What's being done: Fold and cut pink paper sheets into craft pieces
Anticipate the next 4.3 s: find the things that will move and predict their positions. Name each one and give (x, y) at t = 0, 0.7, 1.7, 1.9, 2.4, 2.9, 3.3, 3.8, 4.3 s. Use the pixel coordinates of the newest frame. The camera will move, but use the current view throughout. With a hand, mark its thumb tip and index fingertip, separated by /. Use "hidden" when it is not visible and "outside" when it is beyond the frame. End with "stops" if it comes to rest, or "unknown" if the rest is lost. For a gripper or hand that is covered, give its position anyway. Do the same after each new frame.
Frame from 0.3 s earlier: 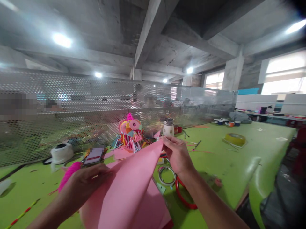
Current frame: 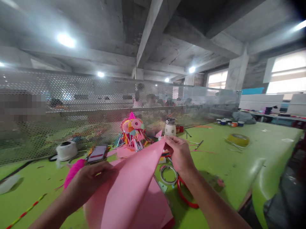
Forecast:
pink paper sheet: (125, 190) (125, 207) (125, 205) (121, 205) (121, 206) (115, 216) (115, 217) (116, 218) (119, 212)
left hand: (112, 174)/(114, 175) (118, 176)/(113, 183) (118, 179)/(111, 183) (118, 176)/(111, 184) (118, 176)/(113, 181) (120, 184)/(119, 181) (128, 191)/(130, 187) (128, 189)/(128, 187) (128, 189)/(127, 186)
right hand: (164, 137)/(163, 142) (163, 140)/(164, 141) (161, 141)/(162, 142) (160, 141)/(161, 144) (149, 150)/(148, 152) (160, 173)/(166, 191) (124, 206)/(124, 205) outside/(125, 213) outside/(133, 221)

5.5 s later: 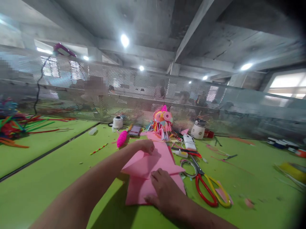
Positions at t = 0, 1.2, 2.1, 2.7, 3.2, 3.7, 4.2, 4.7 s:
pink paper sheet: (149, 163) (141, 164) (144, 164) (140, 161) stops
right hand: (145, 201)/(149, 183) (168, 202)/(169, 173) (183, 168)/(180, 164) (170, 175)/(166, 169) (173, 189)/(174, 174) (180, 170)/(180, 168) (172, 163)/(176, 169) (175, 167)/(178, 171)

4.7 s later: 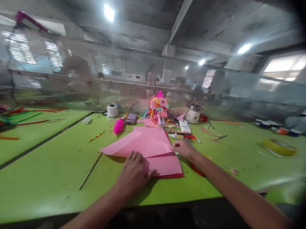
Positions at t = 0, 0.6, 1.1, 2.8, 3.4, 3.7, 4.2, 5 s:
pink paper sheet: (139, 144) (156, 149) (158, 152) (158, 154) (157, 164) (160, 160) (164, 160) (158, 151)
left hand: (156, 170)/(146, 167) (170, 175)/(157, 167) (161, 176)/(151, 169) (139, 160)/(137, 164) (138, 157)/(139, 151) (136, 157)/(148, 154) (147, 147)/(159, 145) (154, 160)/(153, 149)
right hand: (170, 149)/(173, 152) (188, 159)/(194, 165) (192, 163)/(198, 171) (176, 163)/(174, 161) (174, 186)/(165, 176) (181, 176)/(174, 171) (172, 134)/(170, 130) (172, 150)/(172, 146)

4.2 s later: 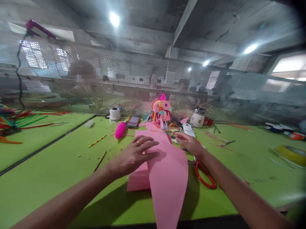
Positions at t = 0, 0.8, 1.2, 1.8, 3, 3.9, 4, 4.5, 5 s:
pink paper sheet: (167, 169) (160, 159) (161, 167) (157, 161) (155, 162) (154, 159) (157, 157) (157, 152) (156, 153)
left hand: (148, 155)/(161, 153) (157, 170)/(155, 156) (151, 177)/(161, 166) (146, 161)/(155, 153) (135, 164)/(143, 161) (138, 165)/(144, 164) (139, 162)/(142, 164) (141, 157)/(134, 164) (140, 158)/(134, 162)
right hand: (175, 140)/(174, 135) (176, 157)/(176, 153) (179, 171)/(178, 174) (183, 180)/(172, 155) (176, 166)/(169, 159) (179, 162)/(174, 163) (177, 159)/(174, 161) (174, 153)/(182, 160) (175, 155)/(180, 159)

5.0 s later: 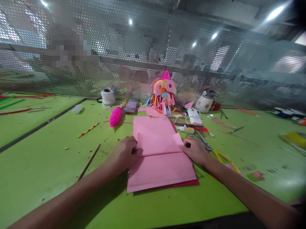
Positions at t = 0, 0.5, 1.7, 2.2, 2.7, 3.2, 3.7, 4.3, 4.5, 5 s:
pink paper sheet: (159, 143) (157, 143) (153, 145) (155, 145) (155, 146) (155, 147) (155, 146) (155, 143) (154, 142) (152, 140)
left hand: (140, 149)/(133, 155) (140, 149)/(134, 156) (132, 146)/(135, 145) (160, 183)/(154, 161) (165, 204)/(161, 162) (164, 201)/(161, 163) (165, 198)/(161, 163) (161, 198)/(160, 164) (159, 196)/(161, 165) (158, 192)/(161, 164)
right hand: (181, 145)/(186, 149) (182, 146)/(174, 137) (163, 172)/(155, 154) (162, 173)/(155, 154) (161, 179)/(155, 155) (161, 180)/(155, 156) (162, 178)/(154, 157) (160, 178)/(154, 157) (160, 178)/(154, 157) (172, 174)/(168, 151)

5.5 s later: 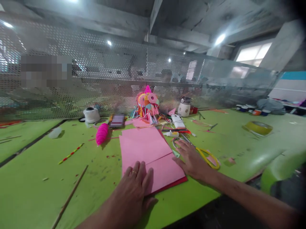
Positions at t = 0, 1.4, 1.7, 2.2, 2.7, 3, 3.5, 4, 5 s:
pink paper sheet: (145, 148) (146, 151) (145, 152) (147, 152) (147, 154) (150, 155) (153, 157) (154, 158) (154, 161)
left hand: (153, 198)/(152, 170) (150, 191)/(136, 184) (151, 191)/(140, 177) (151, 189)/(139, 185) (150, 186)/(140, 187) (144, 188)/(139, 188) (134, 178)/(138, 169) (133, 183)/(137, 167) (133, 185)/(136, 168)
right hand: (172, 160)/(173, 149) (164, 174)/(164, 160) (143, 185)/(144, 169) (159, 154)/(162, 152) (137, 156)/(138, 150) (142, 161)/(141, 165) (146, 171)/(140, 175) (149, 172)/(142, 174) (154, 177)/(146, 178)

